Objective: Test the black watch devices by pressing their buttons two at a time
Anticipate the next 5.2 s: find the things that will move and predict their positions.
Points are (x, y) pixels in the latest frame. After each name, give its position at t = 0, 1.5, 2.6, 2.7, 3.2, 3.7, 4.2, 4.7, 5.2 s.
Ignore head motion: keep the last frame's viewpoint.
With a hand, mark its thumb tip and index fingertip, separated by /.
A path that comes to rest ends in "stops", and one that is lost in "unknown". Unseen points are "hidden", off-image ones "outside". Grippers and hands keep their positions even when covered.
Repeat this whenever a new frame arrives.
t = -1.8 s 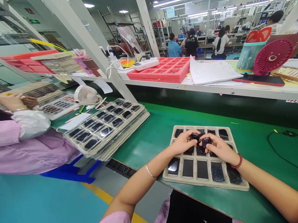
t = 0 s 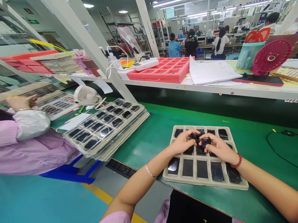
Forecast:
black smartwatch body: (206, 142) (206, 142) (207, 135) (207, 135) (205, 139) stops
left hand: (195, 142)/(201, 134) (196, 142)/(199, 131) (197, 136)/(199, 128) (197, 136)/(199, 128) (198, 139)/(199, 130) (199, 139)/(199, 130) (198, 140)/(200, 130) (198, 140)/(200, 130) (196, 136)/(198, 128)
right hand: (206, 147)/(200, 139) (207, 148)/(200, 139) (210, 136)/(204, 126) (208, 136)/(203, 128) (206, 140)/(201, 134) (205, 141)/(201, 135) (205, 142)/(201, 135) (205, 142)/(200, 135) (207, 141)/(202, 132)

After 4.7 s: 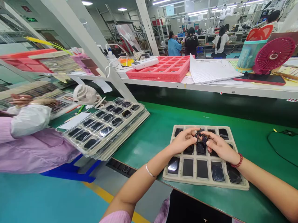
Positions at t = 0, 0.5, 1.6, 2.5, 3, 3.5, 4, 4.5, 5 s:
black smartwatch body: (197, 134) (196, 132) (194, 141) (201, 149) (200, 150) (192, 159) (188, 166) stops
black smartwatch body: (204, 139) (206, 137) (205, 158) (203, 166) stops
left hand: (199, 140)/(200, 130) (196, 136)/(199, 127) (197, 140)/(199, 138) (202, 149)/(203, 145) (202, 149)/(203, 146) (197, 154)/(197, 158) (200, 159)/(195, 160) (201, 152)/(196, 155) (198, 143)/(195, 153)
right hand: (206, 141)/(201, 135) (208, 141)/(202, 131) (204, 155)/(201, 156) (204, 153)/(208, 156) (204, 154)/(209, 156) (209, 136)/(207, 140) (207, 138)/(208, 147) (204, 141)/(206, 146) (204, 145)/(207, 159)

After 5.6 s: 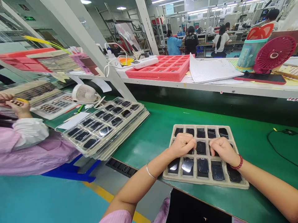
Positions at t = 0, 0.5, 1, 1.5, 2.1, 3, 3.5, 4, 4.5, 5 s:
black smartwatch body: (217, 171) (217, 171) (217, 171) (217, 171) (217, 171) (198, 126) (199, 131) stops
black smartwatch body: (235, 175) (235, 175) (235, 175) (235, 175) (235, 175) (210, 128) (209, 133) (210, 133) stops
left hand: (195, 140)/(195, 151) (191, 138)/(199, 135) (194, 136)/(198, 131) (187, 137)/(197, 133) (213, 162)/(216, 161) (197, 127)/(199, 120) (200, 132)/(200, 127) (198, 137)/(203, 127) (202, 133)/(203, 129) (201, 133)/(202, 131)
right hand: (210, 145)/(214, 159) (206, 144)/(200, 144) (210, 141)/(205, 143) (207, 144)/(202, 145) (227, 162)/(230, 166) (210, 131)/(208, 120) (209, 136)/(206, 128) (210, 136)/(206, 128) (210, 134)/(206, 132) (208, 136)/(205, 133)

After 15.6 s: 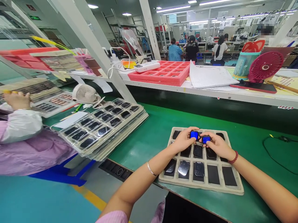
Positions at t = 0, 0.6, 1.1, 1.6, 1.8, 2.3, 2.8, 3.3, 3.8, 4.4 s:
left hand: (195, 140)/(199, 130) (195, 140)/(199, 132) (198, 137)/(199, 135) (199, 135)/(199, 136) (199, 135)/(199, 136) (198, 135)/(199, 135) (199, 135)/(199, 135) (198, 136)/(199, 134) (196, 138)/(199, 133) (196, 139)/(199, 133)

